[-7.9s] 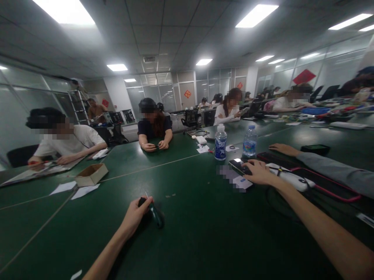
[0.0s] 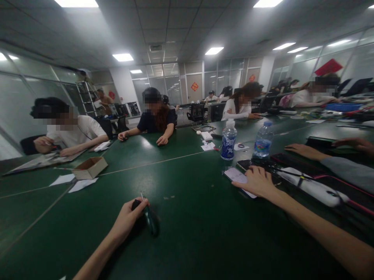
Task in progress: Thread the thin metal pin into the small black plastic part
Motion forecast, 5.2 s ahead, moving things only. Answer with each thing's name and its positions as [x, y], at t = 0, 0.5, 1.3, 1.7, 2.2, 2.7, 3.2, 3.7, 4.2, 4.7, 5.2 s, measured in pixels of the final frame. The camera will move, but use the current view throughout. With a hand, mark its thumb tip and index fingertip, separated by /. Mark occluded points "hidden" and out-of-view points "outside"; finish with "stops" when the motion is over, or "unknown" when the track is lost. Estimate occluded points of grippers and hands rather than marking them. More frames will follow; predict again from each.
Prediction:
green-handled screwdriver: [148, 215] [148, 215] [148, 215] [148, 214] [148, 215] [148, 216] [147, 218] [146, 217] [165, 210] [165, 210] [164, 214]
left hand: [148, 201]/[148, 207] [148, 200]/[148, 207] [148, 201]/[148, 208] [148, 201]/[149, 208] [148, 201]/[149, 208] [147, 201]/[148, 209] [144, 202]/[148, 209] [146, 203]/[147, 209] [142, 205]/[146, 199] [143, 200]/[147, 198] [143, 201]/[145, 201]
right hand: [234, 181]/[246, 174] [234, 181]/[246, 173] [234, 181]/[246, 173] [234, 181]/[246, 173] [233, 180]/[246, 173] [233, 181]/[248, 174] [197, 211]/[200, 195] [148, 227]/[149, 213] [164, 215]/[165, 212] [165, 216]/[164, 212] [165, 219]/[164, 213]

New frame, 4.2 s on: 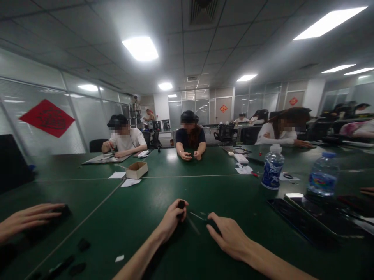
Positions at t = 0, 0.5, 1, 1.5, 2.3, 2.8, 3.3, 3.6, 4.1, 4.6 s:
green-handled screwdriver: [207, 221] [208, 221] [206, 225] [207, 221] [207, 225] [215, 207] [207, 225] [207, 224] [207, 224] [213, 207]
small black plastic part: [181, 205] [186, 206] [185, 208] [186, 206] [188, 209] [191, 213] [188, 207] stops
left hand: [184, 210]/[187, 205] [188, 205]/[189, 205] [188, 206]/[187, 207] [188, 209]/[190, 205] [191, 212]/[194, 212] [194, 215]/[196, 215] [191, 210]/[193, 207] [193, 212]/[194, 213] stops
right hand: [208, 226]/[207, 224] [209, 226]/[205, 223] [208, 231]/[205, 225] [209, 227]/[205, 220] [208, 231]/[203, 224] [213, 213]/[209, 211] [207, 231]/[202, 225] [208, 228]/[204, 224] [208, 229]/[202, 222] [212, 214]/[207, 209]

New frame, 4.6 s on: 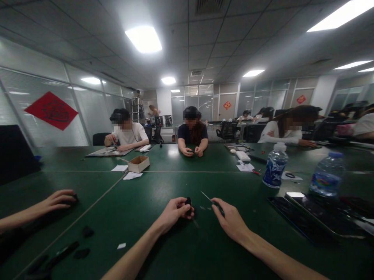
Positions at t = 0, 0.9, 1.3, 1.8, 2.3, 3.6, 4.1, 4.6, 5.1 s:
green-handled screwdriver: [213, 202] [207, 216] [216, 201] [207, 218] stops
right hand: [212, 208]/[207, 204] [208, 222]/[202, 215] [213, 205]/[208, 203] [207, 223]/[203, 220] [208, 220]/[203, 215] stops

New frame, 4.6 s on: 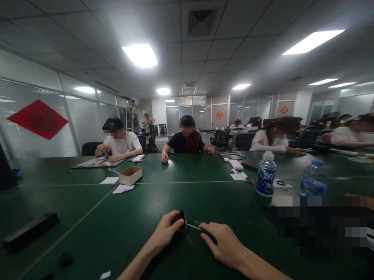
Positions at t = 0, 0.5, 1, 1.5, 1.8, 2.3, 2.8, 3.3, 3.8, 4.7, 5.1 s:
green-handled screwdriver: [202, 230] [202, 232] [203, 234] [202, 232] [202, 231] [201, 233] [203, 232] [211, 214] [201, 231] [213, 208] [202, 231]
right hand: [203, 235]/[198, 230] [203, 238]/[197, 233] [203, 238]/[198, 234] [204, 237]/[198, 232] [203, 236]/[198, 229] [204, 237]/[198, 231] [204, 237]/[198, 231] [208, 220]/[203, 213] [203, 236]/[198, 232] [210, 213]/[205, 210] [204, 236]/[199, 233]

